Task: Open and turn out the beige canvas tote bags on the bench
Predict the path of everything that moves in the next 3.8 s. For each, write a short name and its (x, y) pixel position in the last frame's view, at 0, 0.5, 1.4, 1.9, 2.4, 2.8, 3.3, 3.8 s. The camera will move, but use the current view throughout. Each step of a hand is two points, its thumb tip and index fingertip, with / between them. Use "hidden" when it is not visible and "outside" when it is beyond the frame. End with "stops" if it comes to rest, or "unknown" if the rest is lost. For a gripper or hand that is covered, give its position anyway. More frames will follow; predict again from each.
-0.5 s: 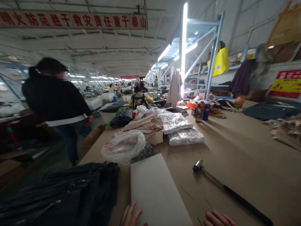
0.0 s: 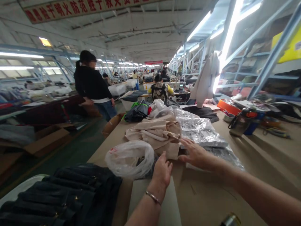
bundle of beige canvas tote bags: (155, 135) (154, 136) (153, 130) (270, 139) outside outside outside outside
left hand: (165, 152)/(166, 152) (152, 136)/(155, 137) (156, 129)/(154, 129) outside/(290, 141) outside/(284, 206) outside outside outside
right hand: (180, 156)/(179, 140) (155, 120)/(160, 113) (159, 131)/(155, 126) outside outside outside outside outside

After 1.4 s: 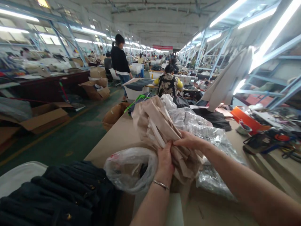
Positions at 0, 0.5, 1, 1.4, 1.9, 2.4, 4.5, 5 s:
bundle of beige canvas tote bags: (165, 138) outside outside outside outside stops
left hand: (171, 140)/(166, 137) outside outside outside outside unknown
right hand: (174, 144)/(169, 134) outside outside outside outside unknown

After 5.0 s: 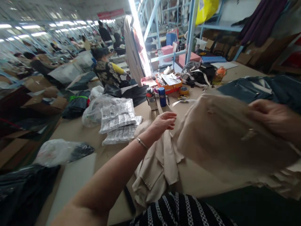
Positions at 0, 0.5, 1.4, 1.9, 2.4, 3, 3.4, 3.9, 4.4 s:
beige canvas tote bag: (206, 147) (235, 140) (235, 140) (235, 140) (235, 140) (235, 140) hidden hidden hidden
beige canvas tote bag: hidden (150, 160) (137, 167) (147, 161) (165, 157) (203, 135) (217, 138) (233, 141) (233, 141)
left hand: (177, 121)/(177, 118) (144, 158)/(143, 157) (138, 151)/(142, 150) (136, 154)/(143, 152) (145, 136)/(145, 142) (161, 124)/(162, 123) (160, 154)/(158, 155) (150, 151)/(152, 150) (137, 149)/(142, 146)

